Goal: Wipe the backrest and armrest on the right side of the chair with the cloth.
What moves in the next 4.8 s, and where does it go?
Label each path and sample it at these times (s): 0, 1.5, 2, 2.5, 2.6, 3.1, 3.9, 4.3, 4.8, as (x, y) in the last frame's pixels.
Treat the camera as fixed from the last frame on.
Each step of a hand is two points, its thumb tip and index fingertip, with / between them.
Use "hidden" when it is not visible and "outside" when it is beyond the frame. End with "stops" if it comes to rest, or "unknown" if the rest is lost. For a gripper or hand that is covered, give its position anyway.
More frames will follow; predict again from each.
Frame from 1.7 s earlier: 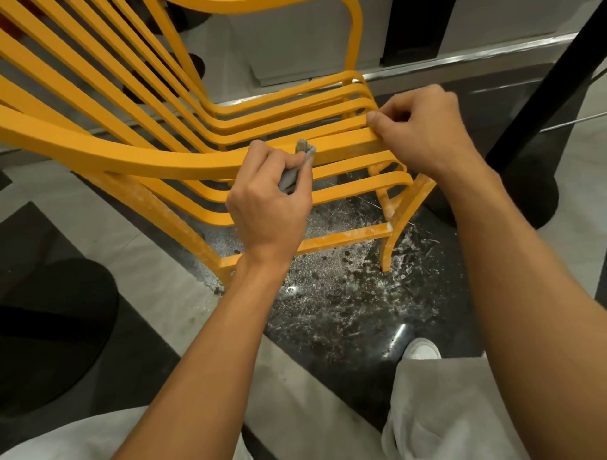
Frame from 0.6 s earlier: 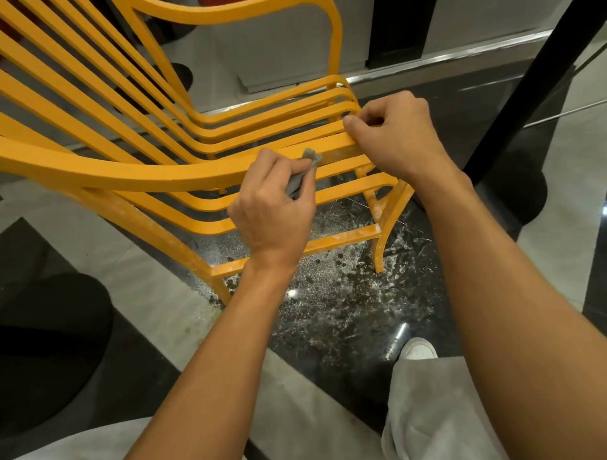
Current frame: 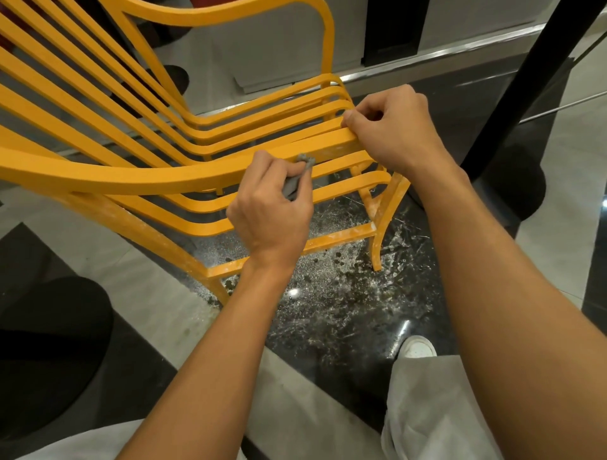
small grey cloth: (295, 178) (302, 176) (300, 176) (311, 171) (325, 168) (332, 164) (342, 162) stops
left hand: (308, 162)/(299, 172) (317, 160)/(306, 171) (314, 160)/(303, 171) (324, 158)/(315, 169) (338, 154)/(328, 165) (346, 150)/(334, 160) (355, 149)/(345, 159) stops
right hand: (350, 110)/(348, 128) (354, 106)/(351, 125) (354, 108)/(351, 127) (357, 101)/(350, 117) (363, 102)/(356, 117) (374, 101)/(364, 120) (378, 104)/(370, 122) (377, 106)/(370, 123) (382, 105)/(374, 121)

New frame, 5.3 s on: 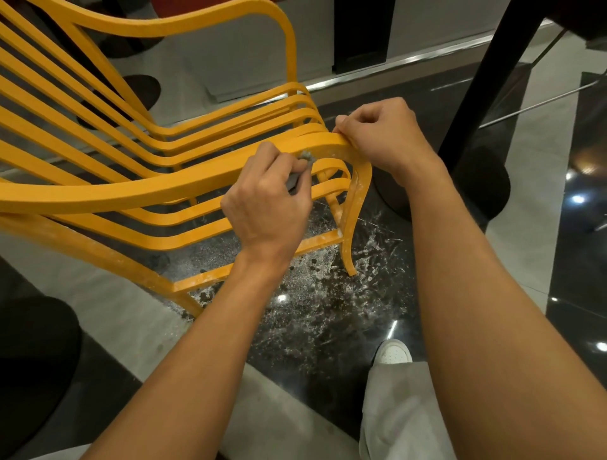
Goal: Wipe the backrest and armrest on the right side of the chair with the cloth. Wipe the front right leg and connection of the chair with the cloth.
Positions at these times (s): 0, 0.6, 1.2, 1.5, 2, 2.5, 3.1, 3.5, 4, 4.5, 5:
small grey cloth: (297, 174) (322, 164) (337, 167) (336, 162) (298, 231) (294, 306) (365, 237) (378, 196) (407, 148) (376, 154) (377, 168)
left hand: (306, 161)/(297, 170) (333, 150)/(321, 161) (344, 153)/(336, 163) (345, 149)/(337, 161) (323, 221)/(307, 217) (280, 267)/(290, 258) (343, 217)/(338, 196) (354, 197)/(357, 180) (341, 161)/(352, 138) (325, 152)/(326, 129) (323, 151)/(327, 129)
right hand: (341, 114)/(335, 129) (345, 114)/(338, 131) (346, 122)/(341, 137) (349, 122)/(343, 137) (361, 111)/(354, 120) (291, 261)/(310, 283) (383, 205)/(399, 190) (373, 183)/(378, 176) (408, 151)/(407, 126) (373, 153)/(370, 139) (379, 162)/(373, 156)

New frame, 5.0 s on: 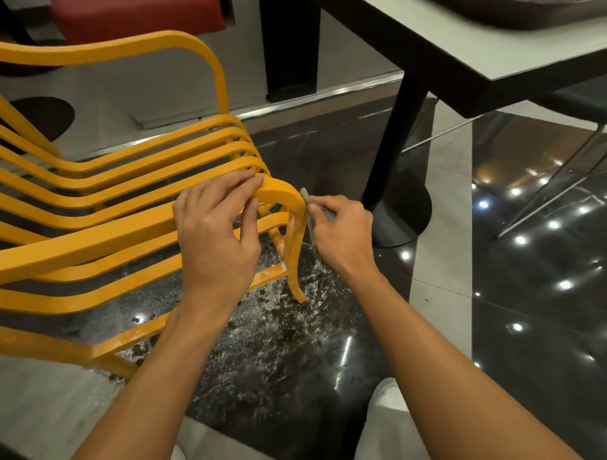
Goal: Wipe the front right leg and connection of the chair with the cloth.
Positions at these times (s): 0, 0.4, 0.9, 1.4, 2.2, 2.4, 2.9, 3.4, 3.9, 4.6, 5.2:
small grey cloth: (312, 207) (313, 218) (315, 225) (315, 229) (316, 216) (317, 239) (314, 251) (312, 257) (308, 270) (311, 220) (312, 224)
left hand: (254, 198)/(256, 175) (254, 197)/(256, 176) (252, 200)/(256, 176) (252, 199)/(256, 176) (249, 201)/(256, 175) (247, 201)/(256, 176) (245, 202)/(255, 176) (244, 205)/(256, 177) (244, 208)/(255, 178) (239, 211)/(251, 180) (239, 210)/(251, 180)
right hand: (312, 201)/(307, 195) (312, 201)/(305, 194) (313, 211)/(306, 204) (313, 215)/(306, 208) (315, 202)/(306, 193) (311, 220)/(303, 214) (310, 233)/(304, 228) (308, 236)/(301, 232) (302, 254)/(298, 253) (301, 215)/(306, 211) (304, 216)/(307, 215)

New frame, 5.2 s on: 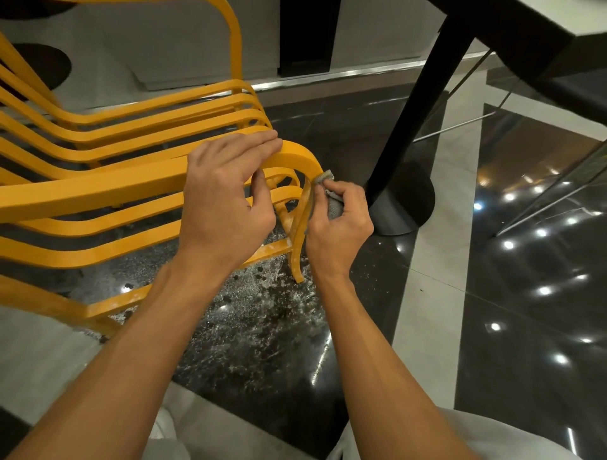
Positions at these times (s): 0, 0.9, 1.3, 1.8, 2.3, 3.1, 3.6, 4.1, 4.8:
small grey cloth: (330, 196) (326, 212) (340, 222) (327, 283) (312, 289) (302, 284) (304, 283) (300, 280) (300, 280)
left hand: (261, 172)/(276, 141) (261, 172)/(276, 143) (260, 172)/(276, 142) (264, 210)/(287, 200) (289, 277)/(299, 268) (269, 274)/(277, 244) stops
right hand: (323, 188)/(325, 187) (320, 200)/(322, 201) (340, 214)/(346, 208) (322, 276)/(324, 272) (308, 285)/(311, 281) (297, 283)/(299, 282) (300, 283)/(303, 281) (294, 276)/(298, 275) (295, 274)/(298, 272)

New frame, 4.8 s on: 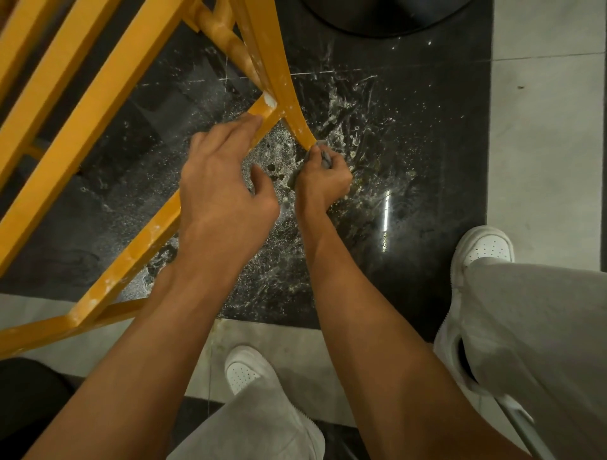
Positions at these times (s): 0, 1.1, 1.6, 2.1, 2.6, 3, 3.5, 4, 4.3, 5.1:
small grey cloth: (324, 158) (323, 153) (320, 156) (311, 155) (320, 144) (318, 145) (309, 147) (312, 138) (313, 137) (309, 130)
right hand: (314, 154)/(317, 149) (314, 150)/(319, 147) (310, 149)/(315, 147) (301, 147)/(303, 144) (308, 136)/(312, 131) (307, 136)/(311, 132) (297, 137)/(301, 135) (298, 128)/(303, 128) (298, 122)/(303, 122) (298, 116)/(302, 115)

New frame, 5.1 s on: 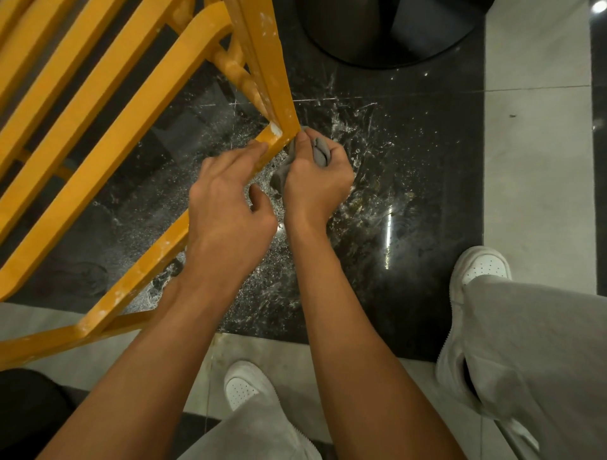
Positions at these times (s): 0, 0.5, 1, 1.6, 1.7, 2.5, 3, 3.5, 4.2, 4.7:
small grey cloth: (312, 156) (311, 157) (310, 153) (306, 139) (302, 120) (298, 90) (290, 92) (278, 57) (285, 5) (356, 99)
left hand: (254, 190)/(257, 140) (254, 190)/(257, 140) (248, 180)/(253, 134) (245, 161)/(242, 117) (245, 161)/(239, 118) (239, 174)/(233, 129) (237, 170)/(234, 128) (234, 169)/(233, 131) (228, 170)/(230, 127) (232, 172)/(239, 131)
right hand: (302, 143)/(306, 141) (302, 140)/(306, 139) (300, 133)/(305, 130) (297, 119)/(303, 113) (292, 101)/(298, 93) (286, 61)/(296, 59) (275, 66)/(282, 63) (260, 18)/(267, 18) outside (354, 77)/(349, 65)

